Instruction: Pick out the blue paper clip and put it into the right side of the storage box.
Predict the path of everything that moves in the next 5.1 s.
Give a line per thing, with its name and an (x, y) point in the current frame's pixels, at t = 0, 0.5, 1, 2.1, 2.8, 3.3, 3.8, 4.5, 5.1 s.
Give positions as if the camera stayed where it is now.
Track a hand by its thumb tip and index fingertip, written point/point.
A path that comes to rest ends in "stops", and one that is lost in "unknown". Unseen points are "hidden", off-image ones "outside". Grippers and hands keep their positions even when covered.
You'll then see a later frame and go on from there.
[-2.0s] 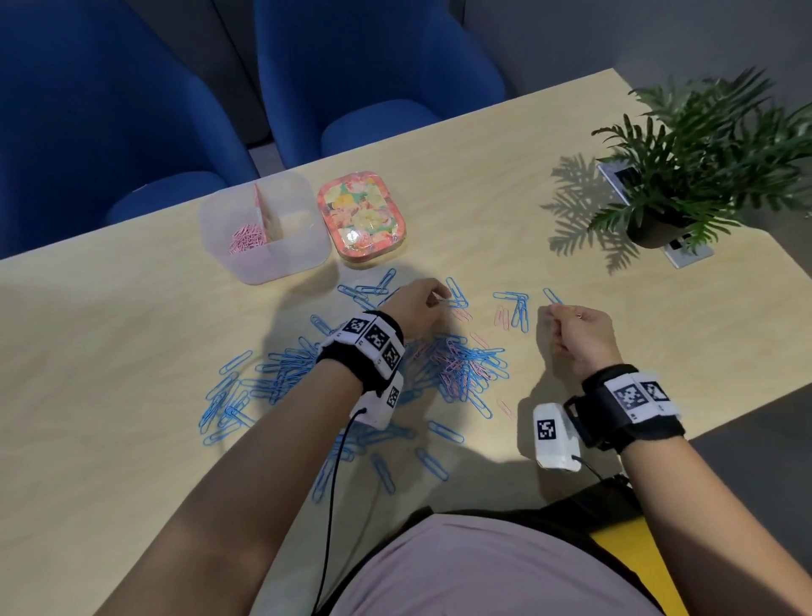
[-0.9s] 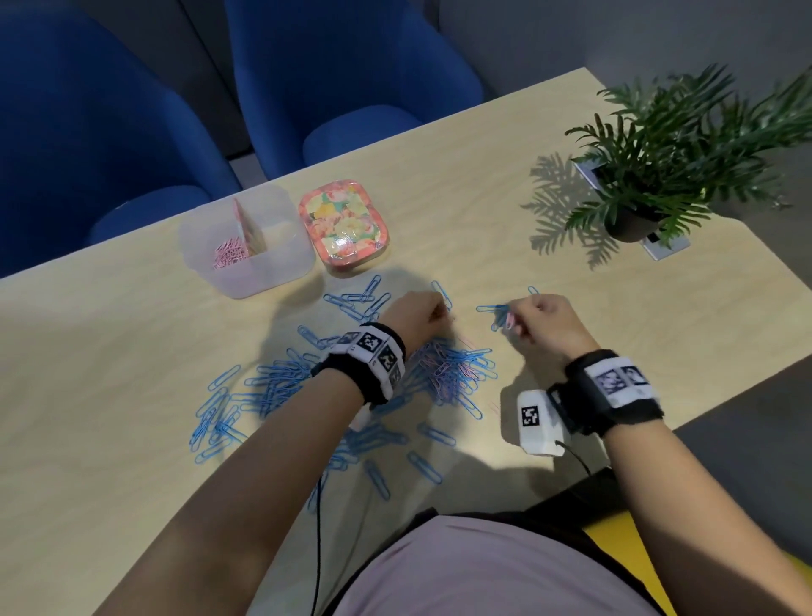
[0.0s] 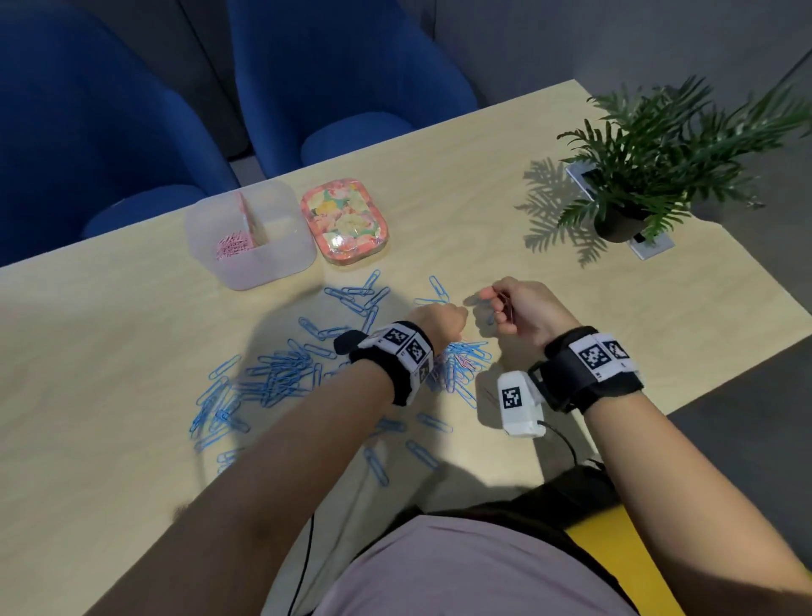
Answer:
bunch of pink paper clips: (507, 307) (261, 217) hidden hidden hidden hidden hidden hidden hidden
bunch of pink paper clips: hidden hidden hidden hidden hidden hidden hidden (440, 295) (433, 347)
pile of blue paper clips: (304, 371) (304, 371) (304, 371) (304, 371) (350, 381) (322, 369) stops
left hand: (448, 338)/(443, 347) (269, 328)/(265, 340) (189, 229)/(196, 234) (337, 377)/(335, 372) (365, 366)/(346, 366) (351, 356)/(346, 347) (376, 365)/(368, 361) (383, 342)/(379, 369) (399, 361)/(395, 360)
right hand: (493, 289)/(480, 296) (250, 211)/(239, 216) (205, 196)/(198, 204) (418, 339)/(417, 338) (437, 324)/(439, 321) (431, 314)/(419, 323) (397, 343)/(397, 345) (448, 296)/(431, 295) (424, 354)/(423, 343)

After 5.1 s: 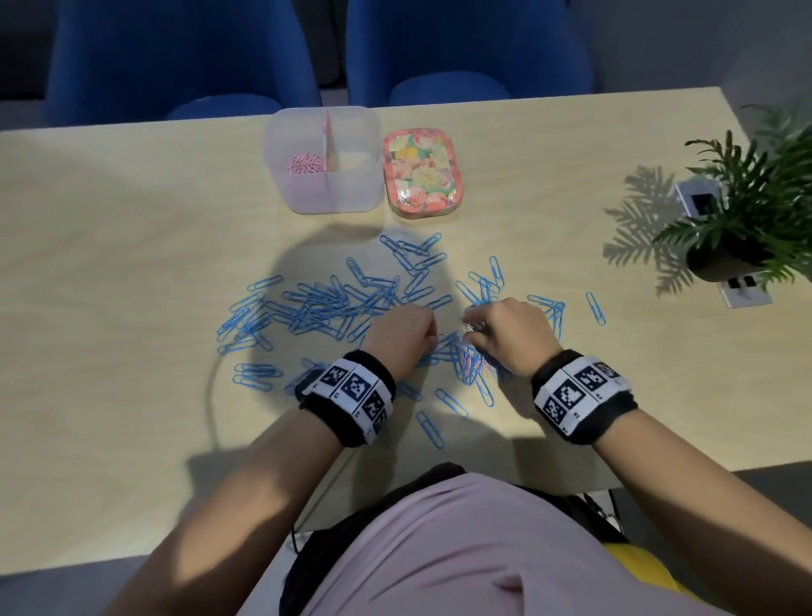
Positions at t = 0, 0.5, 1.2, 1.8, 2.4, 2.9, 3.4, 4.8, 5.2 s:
bunch of pink paper clips: (473, 328) (484, 316) (552, 329) hidden hidden (534, 331) hidden hidden hidden
left hand: (435, 331)/(431, 328) (426, 335)/(424, 334) (485, 305)/(473, 319) (476, 307)/(478, 304) (383, 206)/(399, 208) (298, 132)/(292, 127) (440, 353)/(446, 349) (445, 347)/(449, 343) (426, 330)/(447, 337)
right hand: (463, 332)/(464, 321) (482, 302)/(486, 307) (552, 296)/(555, 310) (512, 344)/(525, 346) (506, 361)/(514, 365) (522, 316)/(520, 316) (505, 323)/(503, 346) (491, 364)/(493, 365) (502, 341)/(494, 348)

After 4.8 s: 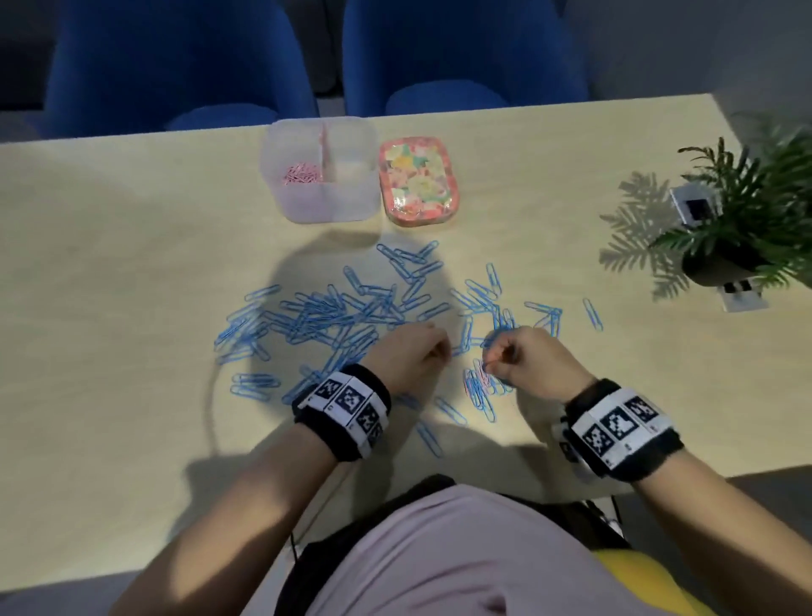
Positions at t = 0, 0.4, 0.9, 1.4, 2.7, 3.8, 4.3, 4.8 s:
bunch of pink paper clips: hidden hidden hidden (534, 358) (525, 382) hidden hidden hidden
pile of blue paper clips: (349, 324) (349, 324) (349, 324) (349, 324) (349, 324) (349, 324) (349, 324) (344, 348)
left hand: (443, 355)/(446, 351) (424, 339)/(444, 346) (479, 368)/(465, 366) (452, 324)/(449, 324) (461, 372)/(456, 368) (291, 147)/(287, 139) (234, 338)/(232, 328) (299, 389)/(294, 376)
right hand: (489, 372)/(491, 373) (499, 349)/(492, 356) (494, 369)/(496, 369) (526, 355)/(528, 352) (522, 371)/(526, 382) (452, 273)/(453, 278) (278, 106)/(282, 117) (417, 365)/(404, 366)

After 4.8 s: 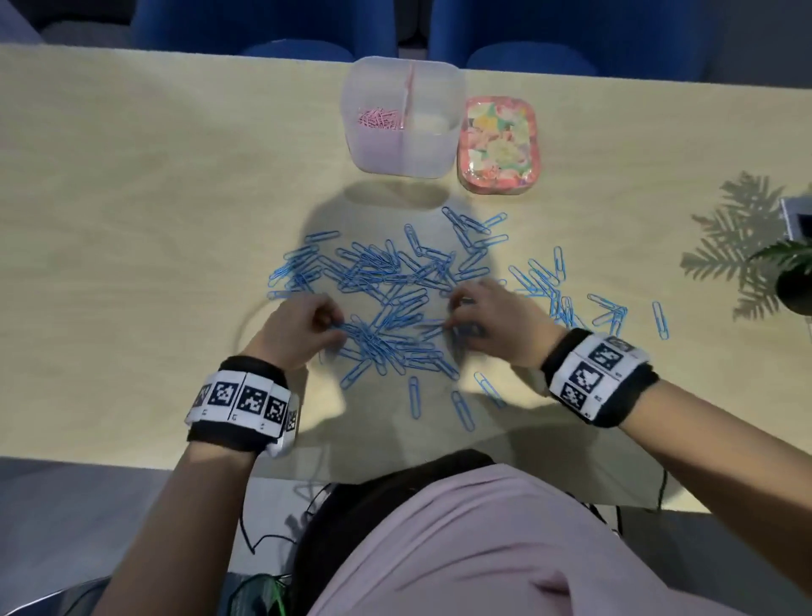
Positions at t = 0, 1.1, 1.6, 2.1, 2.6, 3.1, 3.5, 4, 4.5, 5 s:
pile of blue paper clips: (396, 305) (399, 312) (405, 313) (430, 325) (430, 325) (430, 325) (430, 325) (431, 317) (434, 322) (435, 335)
bunch of blue paper clips: hidden hidden hidden (452, 212) (438, 113) hidden hidden hidden hidden hidden
bunch of blue paper clips: hidden hidden hidden (385, 280) (401, 179) (445, 123) hidden hidden hidden hidden
bunch of blue paper clips: hidden hidden hidden hidden hidden hidden hidden hidden (458, 280) (450, 86)
bunch of blue paper clips: hidden hidden hidden hidden hidden hidden hidden hidden (419, 286) (406, 250)
left hand: (343, 337)/(341, 324) (340, 255)/(342, 247) (396, 317)/(396, 266) (387, 288)/(391, 269) (408, 188)/(410, 172) (455, 107)/(441, 108) (399, 237)/(396, 229) (411, 323)/(407, 269) (415, 293)/(416, 281) (400, 256)/(402, 248)
right hand: (463, 337)/(449, 335) (424, 239)/(417, 232) (419, 310)/(413, 270) (444, 215)/(447, 219) (432, 78)/(439, 81) (518, 178)/(511, 191) (570, 248)/(573, 248) (464, 288)/(489, 268) (460, 286)/(457, 278) (439, 100)/(449, 91)

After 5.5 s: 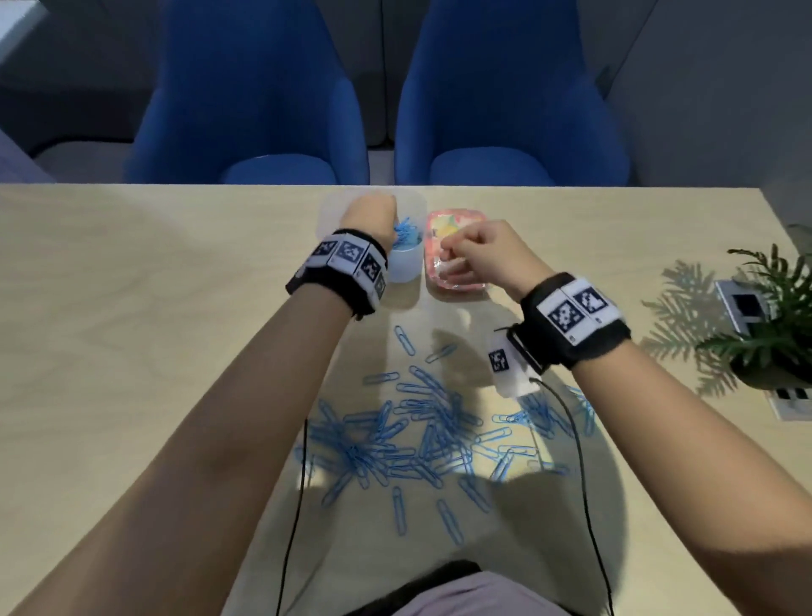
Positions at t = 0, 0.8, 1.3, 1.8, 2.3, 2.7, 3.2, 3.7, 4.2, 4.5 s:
pile of blue paper clips: (419, 438) (448, 438) (464, 436) (454, 453) (420, 454) (420, 454) (420, 454) (464, 458) (446, 454) (440, 456)
bunch of blue paper clips: hidden hidden hidden (476, 399) (409, 211) hidden hidden hidden hidden hidden
left hand: (393, 232)/(389, 220) (435, 348)/(431, 338) (447, 430)/(450, 378) (433, 397)/(437, 387) (413, 382)/(416, 378) (388, 249)/(391, 245) (418, 266)/(416, 273) (462, 391)/(463, 382) (444, 421)/(451, 392) (434, 420)/(451, 400)
right hand: (457, 247)/(445, 257) (543, 398)/(537, 383) (486, 431)/(505, 389) (485, 404)/(478, 398) (411, 220)/(415, 216) (432, 204)/(423, 206) (569, 435)/(565, 435) (500, 438)/(492, 434) (460, 429)/(461, 405) (453, 449)/(458, 414)

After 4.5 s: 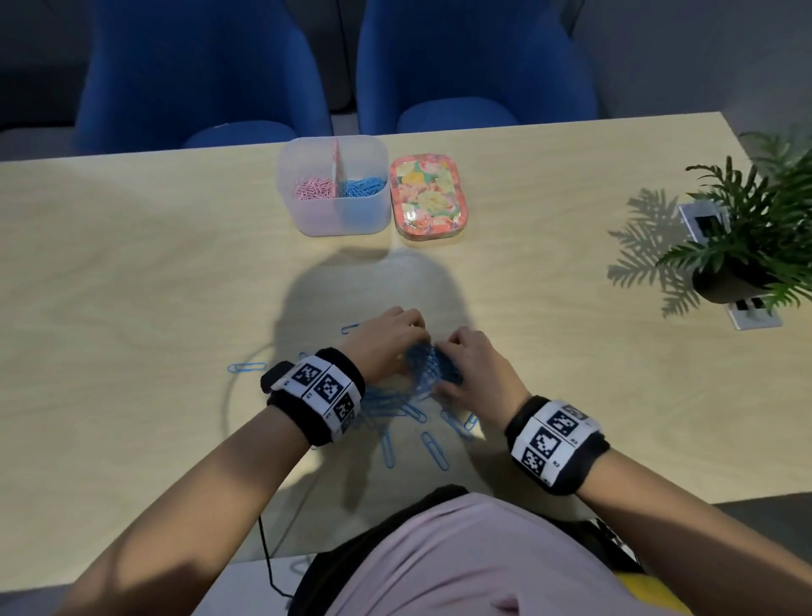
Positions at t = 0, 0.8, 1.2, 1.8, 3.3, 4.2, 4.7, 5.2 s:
pile of blue paper clips: (416, 384) (365, 377) stops
bunch of blue paper clips: (444, 366) (417, 250) (366, 175) hidden hidden hidden hidden hidden
bunch of blue paper clips: (417, 353) (404, 343) (385, 303) (374, 179) hidden hidden hidden hidden
bunch of blue paper clips: hidden hidden hidden hidden (432, 354) (374, 173) hidden hidden
bunch of blue paper clips: hidden hidden hidden hidden (456, 353) (465, 328) (370, 172) hidden
left hand: (413, 360)/(429, 341) (391, 342)/(402, 333) (384, 309)/(385, 300) (371, 181)/(367, 162) (422, 350)/(426, 343) (364, 170)/(366, 160) (276, 297)/(272, 272) (242, 370)/(244, 362)
right hand: (433, 385)/(436, 353) (416, 252)/(420, 244) (359, 156)/(370, 147) (492, 293)/(475, 296) (449, 361)/(450, 344) (459, 340)/(452, 338) (367, 165)/(367, 157) (446, 256)/(447, 270)

